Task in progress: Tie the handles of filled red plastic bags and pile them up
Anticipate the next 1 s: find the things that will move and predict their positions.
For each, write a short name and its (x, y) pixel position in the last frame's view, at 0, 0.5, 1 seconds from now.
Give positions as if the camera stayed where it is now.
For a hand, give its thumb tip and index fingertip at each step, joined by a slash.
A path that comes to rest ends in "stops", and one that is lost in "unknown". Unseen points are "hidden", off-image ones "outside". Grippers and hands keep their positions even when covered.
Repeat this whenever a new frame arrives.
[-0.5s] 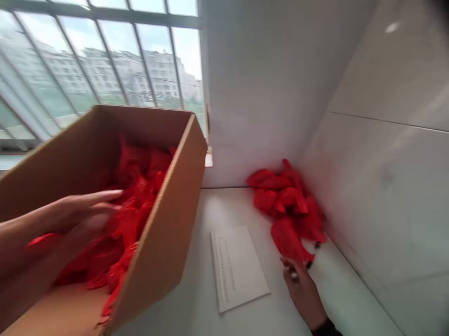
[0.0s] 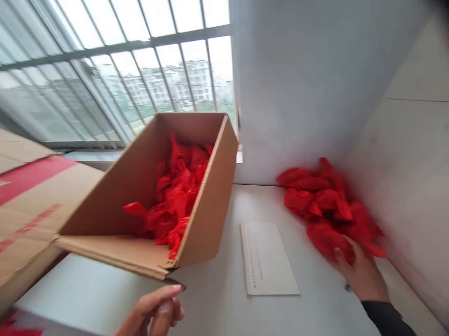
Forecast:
black and clear pen: (359, 261) (365, 265) (372, 269)
right hand: (338, 248)/(344, 236) (338, 261)/(337, 257) (376, 277)/(372, 272)

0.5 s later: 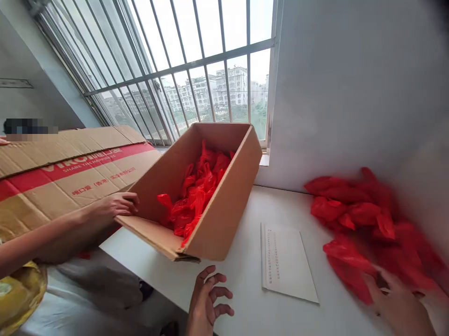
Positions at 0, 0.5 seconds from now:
black and clear pen: (400, 287) (409, 294)
left hand: (217, 276)/(213, 269) (232, 287)/(225, 277)
right hand: (365, 276)/(365, 273) (414, 304)/(411, 299)

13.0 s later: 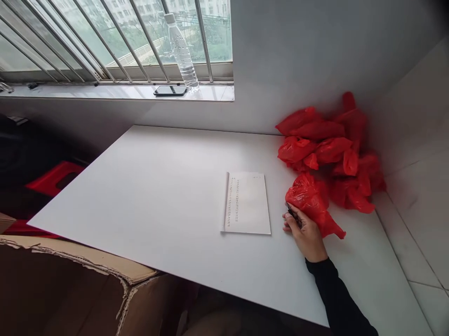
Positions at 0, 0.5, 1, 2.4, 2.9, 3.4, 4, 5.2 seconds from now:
black and clear pen: (294, 216) (292, 215) (287, 223) (284, 222) (281, 220) (286, 228) (259, 244) (264, 228)
right hand: (287, 213)/(287, 204) (287, 213)/(285, 204) (285, 223)/(280, 214) (285, 227)/(284, 218) (286, 225)/(285, 220) (284, 231)/(285, 224) (243, 222)/(239, 215) (244, 223)/(239, 220)

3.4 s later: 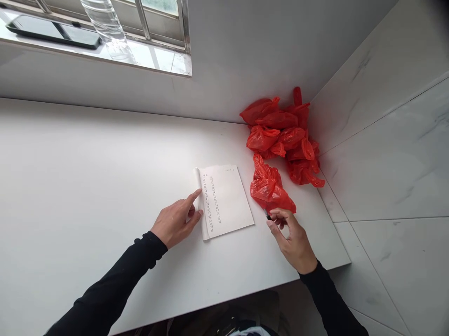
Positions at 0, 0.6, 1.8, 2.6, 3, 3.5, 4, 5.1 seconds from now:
black and clear pen: (272, 218) (254, 245) (253, 227) (253, 226) (254, 226) (256, 226) (256, 225) (299, 200)
right hand: (271, 222)/(270, 214) (231, 227)/(224, 220) (230, 226)/(224, 225) (231, 227)/(225, 226) (231, 227)/(225, 226) (232, 226)/(226, 225) (232, 226)/(226, 225) (284, 212)/(291, 227)

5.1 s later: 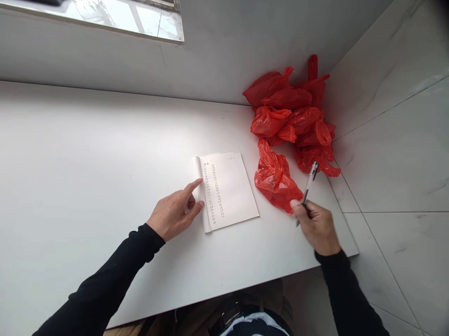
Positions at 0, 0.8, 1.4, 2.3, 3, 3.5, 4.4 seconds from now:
red plastic bag: (276, 179) (276, 179) (285, 198) (266, 267) (257, 270) (282, 265) (261, 278)
black and clear pen: (307, 190) (291, 186) stops
left hand: (201, 204)/(202, 182) (202, 202)/(202, 181) (197, 199)/(199, 185) (222, 278)/(233, 269) unknown
right hand: (291, 204)/(298, 220) (294, 197)/(301, 180) (306, 209)/(300, 204) (298, 259)/(291, 252) (298, 268)/(292, 259) (293, 274)/(291, 255) (289, 275)/(283, 263)

